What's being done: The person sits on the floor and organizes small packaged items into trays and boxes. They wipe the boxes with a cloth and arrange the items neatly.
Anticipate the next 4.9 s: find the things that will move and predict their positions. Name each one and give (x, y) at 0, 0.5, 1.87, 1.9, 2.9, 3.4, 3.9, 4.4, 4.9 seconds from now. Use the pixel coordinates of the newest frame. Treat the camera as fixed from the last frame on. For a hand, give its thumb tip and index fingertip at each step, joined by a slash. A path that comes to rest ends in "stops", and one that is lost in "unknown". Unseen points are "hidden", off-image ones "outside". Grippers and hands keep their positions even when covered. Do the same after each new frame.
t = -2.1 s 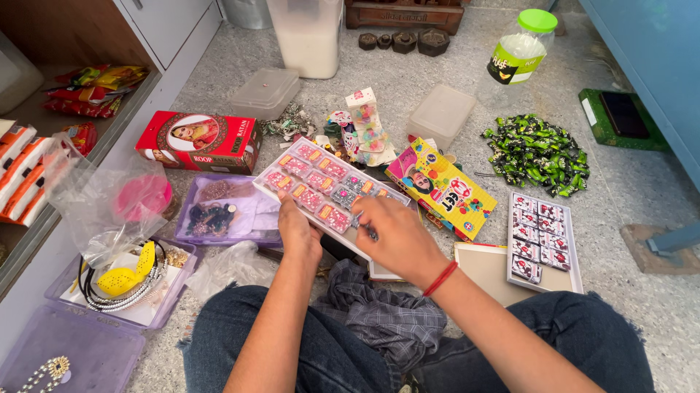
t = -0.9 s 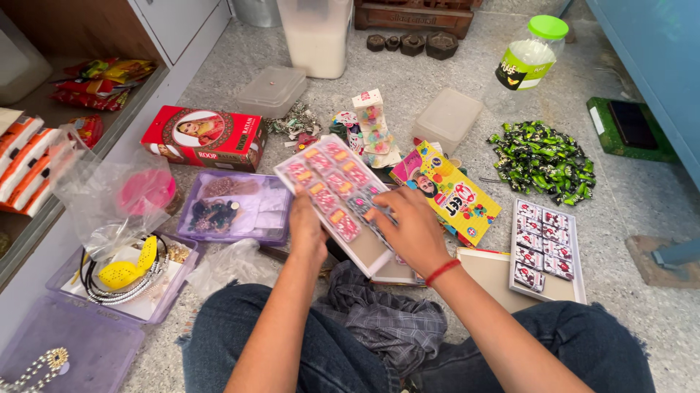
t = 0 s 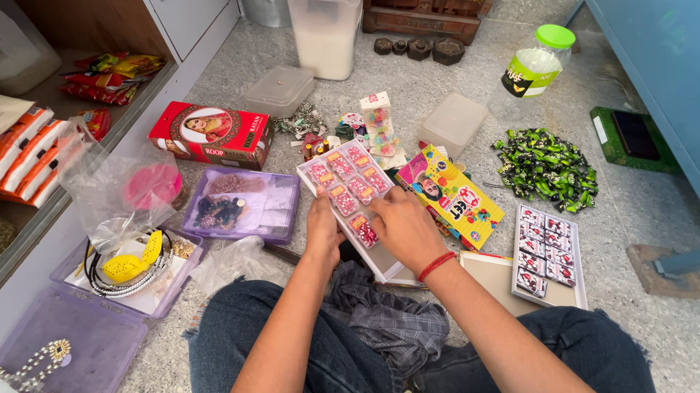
white cardboard tray of packets: (359, 207) (337, 199) (340, 199) (340, 199) (349, 205) (357, 205) (351, 187) (397, 185) (425, 249)
dark bindi packet: (378, 209) (425, 275) stops
pink bindi packet: (406, 253) (406, 253) (391, 189) (387, 188) (356, 204) stops
left hand: (320, 188)/(339, 191) (289, 190)/(309, 189) (285, 188)/(305, 183) (285, 188)/(305, 183) (297, 185)/(315, 181) (301, 185)/(322, 182) (298, 183)/(316, 177) (269, 177)/(326, 171) (378, 199)/(403, 222)
right hand: (376, 218)/(373, 208) (432, 227)/(442, 207) (389, 211)/(400, 188) (384, 212)/(394, 189) (362, 237)/(363, 218) (351, 246)/(358, 225) (414, 211)/(424, 202) (476, 192)/(464, 182) (484, 179)/(473, 178)

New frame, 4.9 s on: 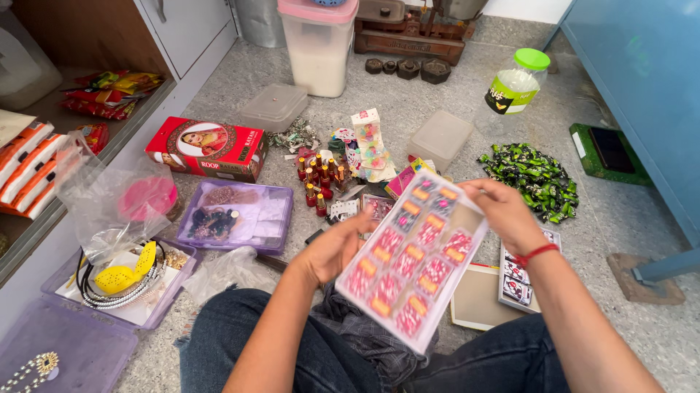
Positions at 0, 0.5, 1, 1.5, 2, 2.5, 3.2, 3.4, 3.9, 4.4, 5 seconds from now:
white cardboard tray of packets: (413, 258) (397, 241) (395, 237) (396, 237) (396, 251) (395, 248) (401, 243) (398, 240) (367, 220) (326, 205) (319, 204)
dark bindi packet: (406, 216) (406, 216) (406, 216) (406, 216) (406, 216) (406, 216) (376, 208) (412, 183) (470, 229) hidden hidden
pink bindi packet: (429, 230) (429, 230) (386, 212) (403, 189) (392, 222) (387, 222) (373, 214) (368, 211) stops
pink bindi packet: (379, 261) (379, 261) (379, 261) (379, 261) (379, 261) (379, 261) (379, 261) (379, 261) (379, 261) (379, 261) (399, 236)
left hand: (367, 209)/(392, 231) (363, 204)/(379, 213) (361, 204)/(375, 206) (359, 202)/(373, 207) (365, 205)/(381, 212) (363, 206)/(378, 211) (357, 205)/(377, 208) (354, 203)/(371, 209) (324, 194)/(340, 197) (283, 194)/(302, 196) (274, 196)/(292, 196)
right hand: (469, 191)/(459, 190) (413, 206)/(429, 195) (380, 214)/(404, 202) (408, 185)/(410, 180) (399, 217)/(385, 205) (397, 214)/(391, 206) (377, 203)/(389, 208) (417, 181)/(416, 185) (471, 205)/(468, 218) (397, 270)/(408, 264) (404, 245)/(414, 241)

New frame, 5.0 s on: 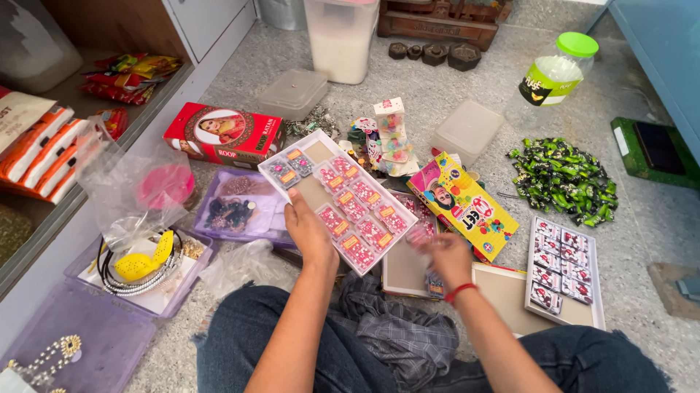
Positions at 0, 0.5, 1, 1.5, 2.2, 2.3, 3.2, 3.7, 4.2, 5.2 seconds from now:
white cardboard tray of packets: (337, 201) (387, 224) (397, 230) (397, 233) (405, 240) (403, 239) (401, 238) (404, 241) (407, 253) (326, 210)
pink bindi packet: (421, 237) (398, 193) (378, 202) (369, 210) (371, 215) (369, 213) (328, 190) stops
left hand: (290, 192)/(308, 192) (345, 197)/(361, 196) (356, 199)/(374, 199) (368, 202)/(379, 203) (390, 216)/(387, 208) (388, 216)/(385, 207) (364, 200)/(379, 203) (363, 198)/(384, 205) (369, 203)/(390, 210) (277, 201)/(299, 192)
right hand: (423, 244)/(434, 240) (409, 195)/(408, 186) (381, 209)/(396, 201) (382, 215)/(385, 208) (415, 210)/(415, 197) (429, 201)/(428, 189) (435, 221)/(436, 220) (439, 218)/(444, 231) (434, 218)/(434, 207) (485, 270)/(481, 258)

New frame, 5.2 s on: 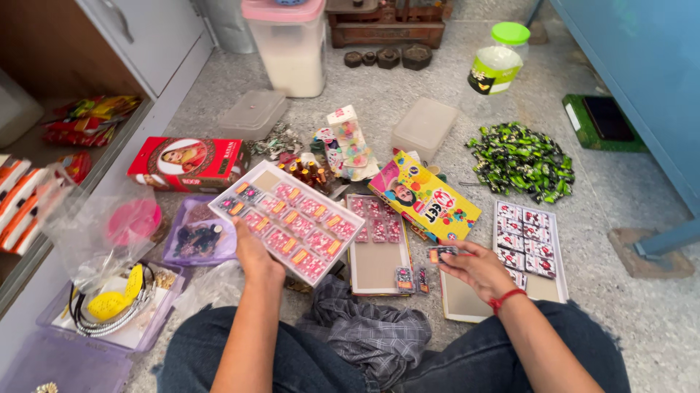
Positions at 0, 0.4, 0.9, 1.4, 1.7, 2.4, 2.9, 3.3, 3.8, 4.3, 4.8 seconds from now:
white cardboard tray of packets: (287, 222) (321, 236) (299, 237) (294, 228) (300, 236) (291, 228) (291, 228) (292, 229) (286, 228) (293, 235) (297, 235)
dark bindi packet: (422, 281) (422, 281) (422, 281) (422, 281) hidden hidden hidden hidden (418, 277) (407, 261) (391, 250)
dark bindi packet: (404, 278) (404, 278) (399, 275) (394, 271) (400, 271) (389, 263) (381, 249) (375, 248) stops
dark bindi packet: (441, 254) (433, 248) (378, 257) (355, 250) stops
left hand: (235, 220)/(258, 208) (275, 210)/(298, 212) (258, 201)/(283, 206) (251, 190)/(276, 196) (258, 198)/(283, 203) (246, 194)/(270, 196) (245, 195)/(268, 196) (247, 196)/(269, 197) (240, 196)/(263, 197) (246, 200)/(271, 204) (253, 199)/(278, 204)
right hand: (450, 257)/(445, 246) (442, 252)/(440, 242) (380, 251)/(380, 247) (392, 273)/(391, 247) (402, 293)/(392, 261) (400, 275)/(382, 267) (380, 270)/(384, 239) (382, 263)/(381, 242) (423, 303)/(426, 260) (410, 277)/(407, 245) (395, 261)/(396, 232)

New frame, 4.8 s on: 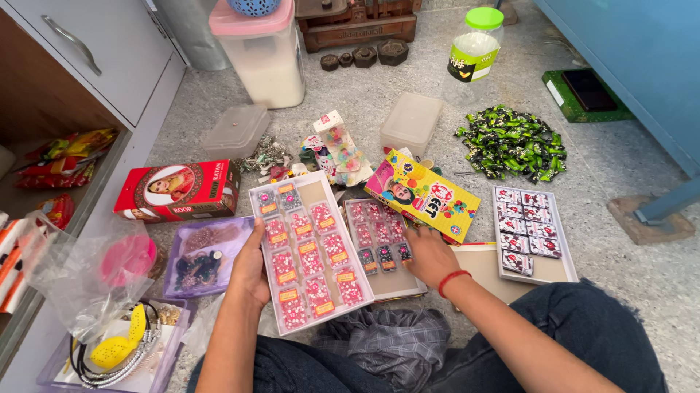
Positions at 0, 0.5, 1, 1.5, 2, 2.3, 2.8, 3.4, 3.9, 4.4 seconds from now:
white cardboard tray of packets: (308, 251) (335, 271) (333, 264) (293, 233) (296, 236) (295, 234) (313, 245) (342, 275) (325, 257) (293, 245)
dark bindi packet: (289, 198) (337, 209) (358, 184) (404, 267) (385, 285) stops
dark bindi packet: (267, 203) (267, 203) (267, 203) (267, 203) (267, 203) (267, 203) (267, 203) (313, 212) (369, 176) (419, 283)
left hand: (259, 220)/(285, 221) (302, 225)/(324, 235) (292, 223)/(314, 234) (235, 219)/(260, 212) (236, 221)/(260, 214) (238, 219)/(261, 213) (261, 218)/(287, 218) (303, 229)/(325, 232) (278, 225)/(300, 227) (238, 228)/(259, 223)
right hand: (410, 264)/(407, 233) (338, 213)/(355, 212) (353, 183)/(365, 172) (404, 257)/(411, 261) (390, 278)/(389, 274) (389, 279)/(385, 274) (393, 236)/(395, 230) (311, 205)/(332, 205) (370, 173)/(373, 160) (425, 270)/(430, 274)

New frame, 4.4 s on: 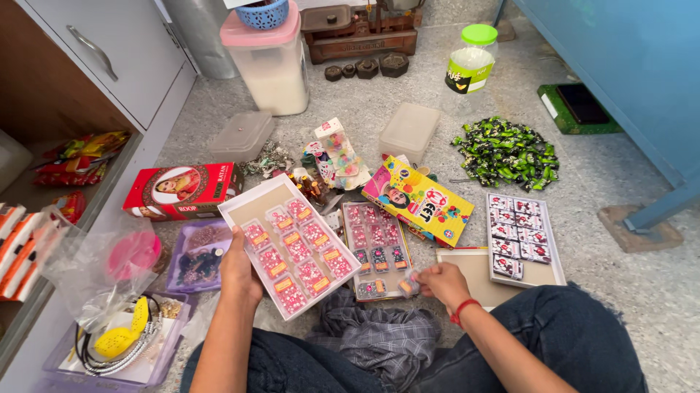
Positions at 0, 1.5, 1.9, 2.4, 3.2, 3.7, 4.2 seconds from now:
white cardboard tray of packets: (289, 246) (293, 246) (296, 247) (295, 246) (295, 246) (304, 252) (390, 284)
dark bindi packet: (409, 285) (401, 278) (401, 274) (398, 274) (395, 278) (401, 279) hidden
left hand: (237, 228)/(257, 224) (244, 227)/(262, 225) (246, 227)/(264, 225) (244, 226)/(262, 224) (244, 227)/(263, 226) (254, 227)/(275, 227) (351, 250)/(363, 256)
right hand: (417, 274)/(422, 278) (384, 294)/(387, 281) (385, 290)/(390, 284) (392, 290)/(386, 279) (386, 290)/(388, 272) (395, 271)/(402, 262) (423, 248)/(411, 264)

